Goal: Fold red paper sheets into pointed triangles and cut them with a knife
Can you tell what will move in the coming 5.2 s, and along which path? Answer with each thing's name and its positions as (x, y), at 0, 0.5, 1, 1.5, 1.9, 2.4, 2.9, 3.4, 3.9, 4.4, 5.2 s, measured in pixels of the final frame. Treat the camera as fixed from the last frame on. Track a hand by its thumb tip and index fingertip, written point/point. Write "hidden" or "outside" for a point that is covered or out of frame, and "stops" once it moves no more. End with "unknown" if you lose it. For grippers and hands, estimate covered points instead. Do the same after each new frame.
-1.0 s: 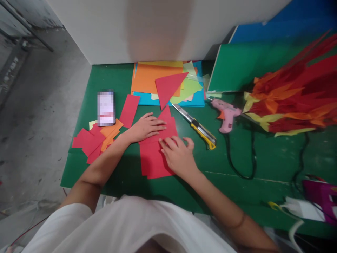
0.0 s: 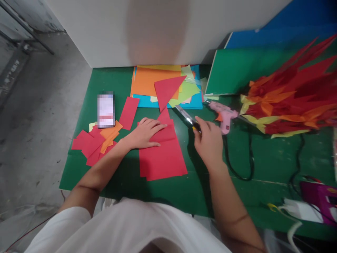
yellow utility knife: (194, 124) (194, 134) (194, 134) (195, 137) (191, 136) (188, 139) (184, 140) (176, 141) (171, 142) (165, 145) (167, 147)
left hand: (163, 145)/(166, 126) (162, 146)/(162, 134) (154, 131)/(165, 130) (154, 130)/(165, 130) (155, 131)/(164, 130) (154, 131)/(165, 130) (154, 131)/(165, 130) (157, 131)/(166, 130) (158, 133)/(165, 130) (160, 134)/(166, 130) (155, 133)/(161, 134)
right hand: (196, 129)/(194, 118) (189, 137)/(178, 133) (189, 136)/(178, 135) (192, 138)/(180, 137) (189, 139)/(176, 137) (188, 140)/(174, 138) (183, 141)/(170, 140) (175, 142)/(163, 141) (170, 143)/(159, 142) (162, 149)/(154, 146) (167, 120)/(155, 116)

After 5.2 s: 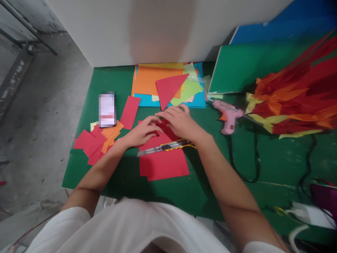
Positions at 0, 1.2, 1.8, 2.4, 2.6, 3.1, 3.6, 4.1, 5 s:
yellow utility knife: (168, 147) (167, 147) (194, 120) (195, 122) stops
red paper folded into a triangle: (166, 125) (175, 97) stops
red paper strip: (152, 138) (125, 120) (124, 120) (127, 120) stops
red paper sheet: (162, 158) (162, 158) (162, 158) (162, 158) (161, 147) (163, 146) (163, 145) (165, 142) (168, 136)
left hand: (156, 133)/(163, 134) (151, 129)/(150, 119) (152, 130)/(150, 122) (147, 150)/(143, 140) (145, 150)/(144, 141) (149, 148)/(150, 139) (151, 147)/(152, 139) (158, 133)/(155, 122) (157, 129)/(157, 128)
right hand: (169, 120)/(157, 116) (170, 149)/(163, 145) (183, 126)/(180, 118) (171, 132)/(172, 120) (172, 133)/(169, 125) (175, 132)/(171, 118) (177, 133)/(168, 121) (184, 132)/(172, 123) (191, 124)/(190, 120)

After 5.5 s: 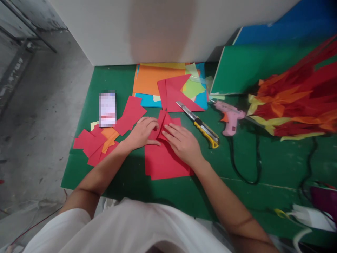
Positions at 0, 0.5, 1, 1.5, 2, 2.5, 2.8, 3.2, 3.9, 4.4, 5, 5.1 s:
left hand: (163, 146)/(158, 130) (159, 152)/(157, 131) (159, 152)/(163, 126) (159, 151)/(163, 126) (159, 151)/(162, 125) (158, 152)/(162, 125) (159, 150)/(162, 125) (159, 144)/(161, 126) (159, 144)/(160, 128) (159, 145)/(160, 129) (160, 140)/(161, 127) (159, 140)/(161, 127)
right hand: (169, 139)/(161, 132) (158, 145)/(155, 136) (159, 146)/(154, 137) (160, 146)/(153, 137) (160, 147)/(152, 139) (160, 147)/(152, 139) (161, 146)/(153, 140) (160, 145)/(154, 140) (166, 126)/(158, 120) (164, 128)/(159, 119) (164, 126)/(159, 122) (163, 124)/(158, 119)

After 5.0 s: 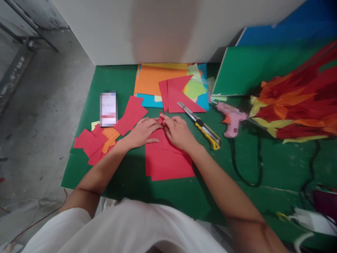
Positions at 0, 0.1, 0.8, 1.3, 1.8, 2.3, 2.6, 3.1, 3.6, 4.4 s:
left hand: (160, 141)/(162, 127) (160, 140)/(162, 128) (160, 141)/(162, 128) (162, 136)/(162, 128) (159, 129)/(157, 119) (158, 128)/(155, 120) (159, 129)/(158, 125) (161, 130)/(163, 128) stops
right hand: (165, 127)/(160, 122) (164, 125)/(159, 119) (168, 131)/(165, 129) (176, 142)/(173, 138) (166, 135)/(168, 123) (160, 120)/(161, 118) (160, 121)/(158, 116) (162, 117)/(161, 118) (163, 116)/(162, 116) (161, 119)/(163, 118)

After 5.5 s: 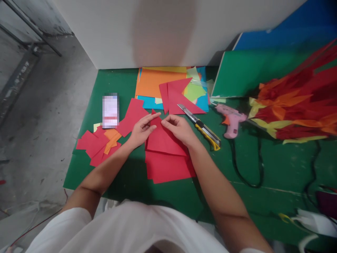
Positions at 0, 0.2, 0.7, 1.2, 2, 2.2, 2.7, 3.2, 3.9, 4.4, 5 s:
red paper sheet: (165, 140) (163, 138) (164, 133) (175, 127) (161, 148) (161, 147) (163, 141) (164, 133) (167, 129) stops
left hand: (157, 126)/(159, 115) (155, 123)/(156, 112) (144, 116)/(141, 102) (149, 120)/(140, 105) (158, 129)/(161, 124) (161, 129)/(164, 127) (160, 130)/(165, 127) (156, 123)/(161, 125) (158, 133)/(165, 134) (160, 131)/(165, 132) (160, 133)/(165, 131)
right hand: (161, 121)/(165, 126) (162, 124)/(165, 129) (185, 134)/(189, 139) (179, 138)/(182, 132) (181, 153)/(172, 154) (179, 152)/(173, 155) (180, 147)/(174, 150) (176, 138)/(178, 142) (172, 131)/(176, 135) stops

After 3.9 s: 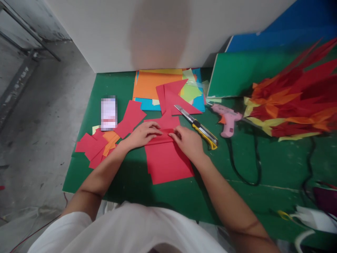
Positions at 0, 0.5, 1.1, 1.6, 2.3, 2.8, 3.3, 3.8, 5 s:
yellow utility knife: (197, 126) (197, 126) (197, 126) (197, 126) (197, 126) (197, 126) (197, 126) (197, 126) (197, 138)
left hand: (156, 134)/(163, 134) (158, 132)/(163, 133) (158, 134)/(163, 131) (159, 134)/(163, 131) (158, 133)/(163, 131) (158, 133)/(163, 132) (158, 133)/(163, 132) (159, 135)/(163, 131) (162, 144)/(163, 135)
right hand: (170, 132)/(174, 135) (169, 131)/(174, 135) (169, 131)/(175, 134) (170, 139)/(167, 138) (167, 147)/(163, 140) (151, 151)/(146, 144) (152, 151)/(148, 145) (182, 146)/(177, 142) (189, 141)/(181, 136)

